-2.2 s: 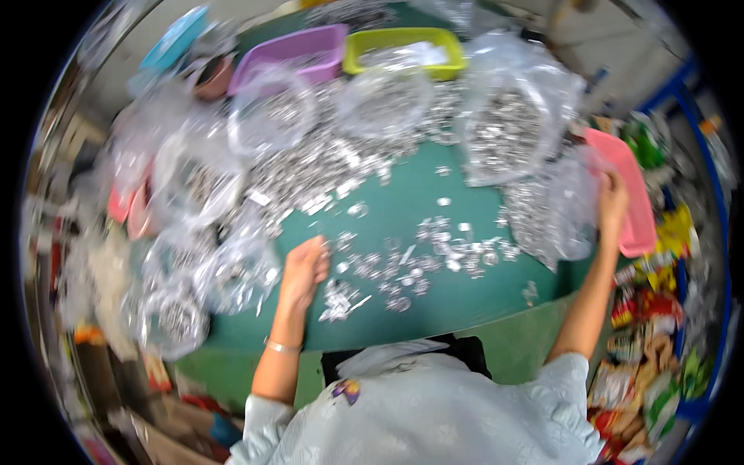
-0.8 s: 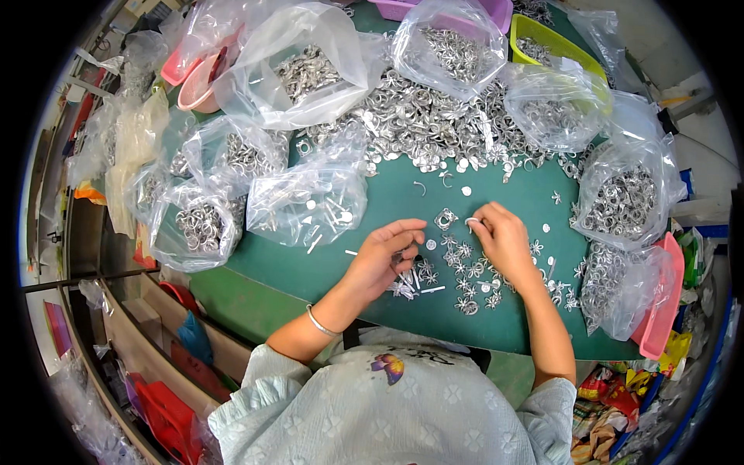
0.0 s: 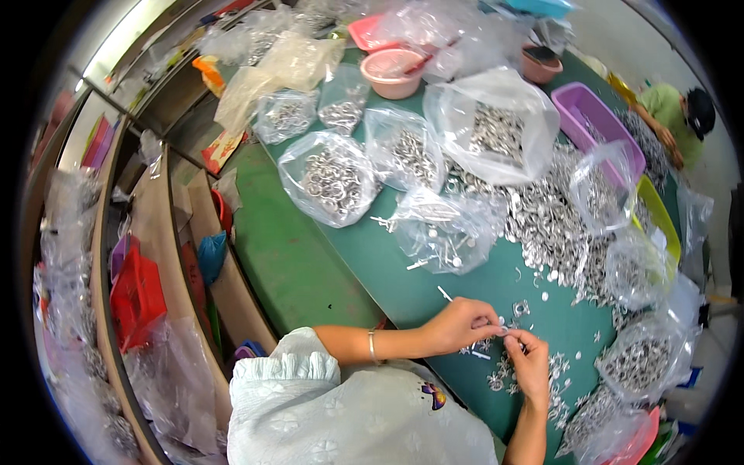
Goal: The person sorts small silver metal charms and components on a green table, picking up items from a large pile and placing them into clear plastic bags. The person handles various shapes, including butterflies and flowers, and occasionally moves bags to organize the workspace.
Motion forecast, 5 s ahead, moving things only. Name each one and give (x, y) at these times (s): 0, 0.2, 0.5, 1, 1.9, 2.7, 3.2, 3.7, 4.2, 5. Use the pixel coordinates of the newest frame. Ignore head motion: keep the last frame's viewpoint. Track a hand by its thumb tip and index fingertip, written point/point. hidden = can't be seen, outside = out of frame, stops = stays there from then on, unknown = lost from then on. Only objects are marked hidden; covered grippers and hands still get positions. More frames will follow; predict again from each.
small bunch of silver charms: hidden hidden hidden hidden hidden hidden hidden hidden (558, 335) (596, 337)
left hand: (494, 327)/(490, 324) (355, 176)/(355, 176) (282, 106)/(276, 111) (259, 125)/(272, 117) (477, 319)/(486, 323) (505, 310)/(515, 297) (504, 299)/(505, 292) (503, 290)/(504, 284) stops
right hand: (507, 340)/(503, 334) (515, 338)/(511, 330) (517, 338)/(515, 332) (539, 336)/(541, 315) (551, 256)/(579, 230) (546, 292)/(552, 276) (560, 313)/(575, 296) (584, 318)/(586, 309) (566, 337)/(567, 330) (574, 341)/(586, 327)

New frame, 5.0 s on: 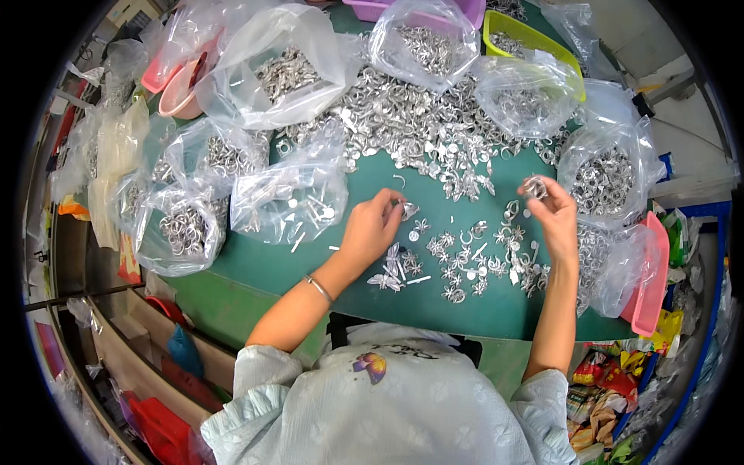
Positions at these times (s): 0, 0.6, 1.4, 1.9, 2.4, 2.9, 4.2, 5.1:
handful of silver rings: hidden hidden (495, 169) (492, 165) (489, 161) (453, 183) (421, 207) (417, 132)
right hand: (512, 207)/(515, 185) (498, 191)/(506, 170) (478, 166)/(475, 157) (436, 164)/(439, 151) (466, 159)/(467, 166) (444, 185)/(455, 174) (430, 181)/(417, 189) (403, 125)/(414, 126)

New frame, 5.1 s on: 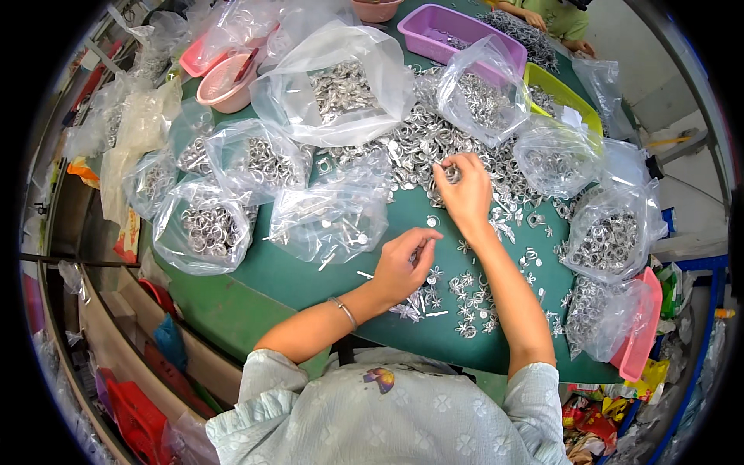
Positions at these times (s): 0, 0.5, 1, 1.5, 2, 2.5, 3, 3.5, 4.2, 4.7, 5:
handful of silver rings: (451, 174) (472, 175) (455, 172) (494, 192) (439, 178) (469, 196) (442, 173) (487, 187) (491, 195) (485, 200) (434, 167)
right hand: (440, 166)/(449, 168) (455, 172)/(457, 166) (441, 162)/(451, 163) (503, 167)/(483, 159) (432, 174)/(441, 165) (459, 168)/(454, 165) (432, 172)/(442, 162) (475, 170)/(472, 168) (477, 192)/(475, 192) (501, 170)/(477, 170) (413, 167)/(423, 163)

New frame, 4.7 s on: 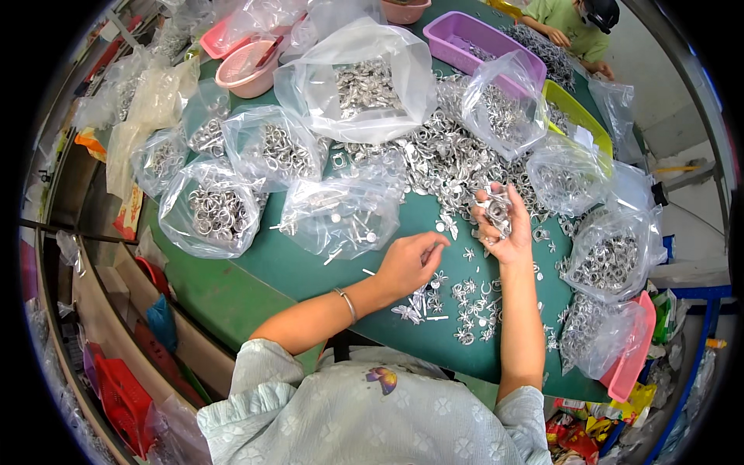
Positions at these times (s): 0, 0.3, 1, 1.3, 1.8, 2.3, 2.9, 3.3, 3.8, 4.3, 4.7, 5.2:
handful of silver rings: (495, 210) (448, 173) (504, 234) (532, 219) (540, 256) hidden hidden hidden hidden hidden hidden hidden
bunch of silver ring charms: hidden hidden hidden hidden hidden hidden hidden hidden (431, 183) (482, 186) (487, 204) (509, 192)
right hand: (514, 183)/(491, 180) (428, 171)/(437, 169) (514, 203)/(499, 206) (545, 201)/(531, 191) (556, 240)/(549, 226) (606, 235)/(627, 235) (414, 176)/(427, 158) (465, 176)/(454, 174) (420, 185)/(424, 174) (496, 183)/(480, 177) (477, 199)/(487, 197) (522, 180)/(510, 179)

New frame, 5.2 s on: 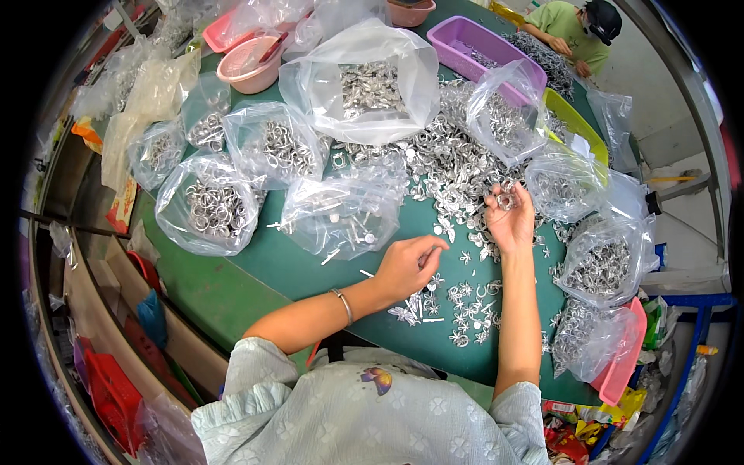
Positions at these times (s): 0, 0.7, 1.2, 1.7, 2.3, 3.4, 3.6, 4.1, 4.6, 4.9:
bunch of silver ring charms: (506, 196) hidden hidden hidden (525, 255) (540, 279) (536, 260) (528, 225) (518, 236) (511, 243)
right hand: (519, 185)/(507, 184) (475, 183)/(489, 161) (480, 194)/(486, 168) (468, 224)/(461, 193) (519, 265)/(523, 244) (556, 264)/(544, 252) (552, 243)/(539, 234) (509, 221)/(510, 218) (477, 234)/(482, 233) (502, 239)/(509, 234)

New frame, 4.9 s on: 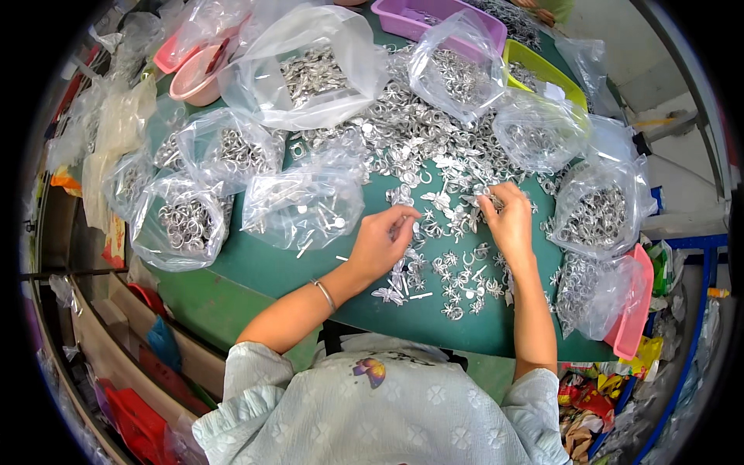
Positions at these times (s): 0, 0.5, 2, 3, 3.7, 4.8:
clear plastic bag: (541, 131) (541, 131) (540, 125) (522, 57) stops
bunch of silver ring charms: (494, 202) (637, 318) hidden hidden hidden hidden
left hand: (409, 219)/(417, 216) (393, 210)/(400, 208) (398, 213)/(404, 209) (404, 216)/(411, 213) (402, 214)/(410, 211) (410, 270)/(424, 259)
right hand: (483, 199)/(490, 192) (632, 306)/(632, 307) (500, 159)/(506, 151) (508, 121)/(520, 113) (485, 153)/(502, 138) (469, 263)/(477, 255)

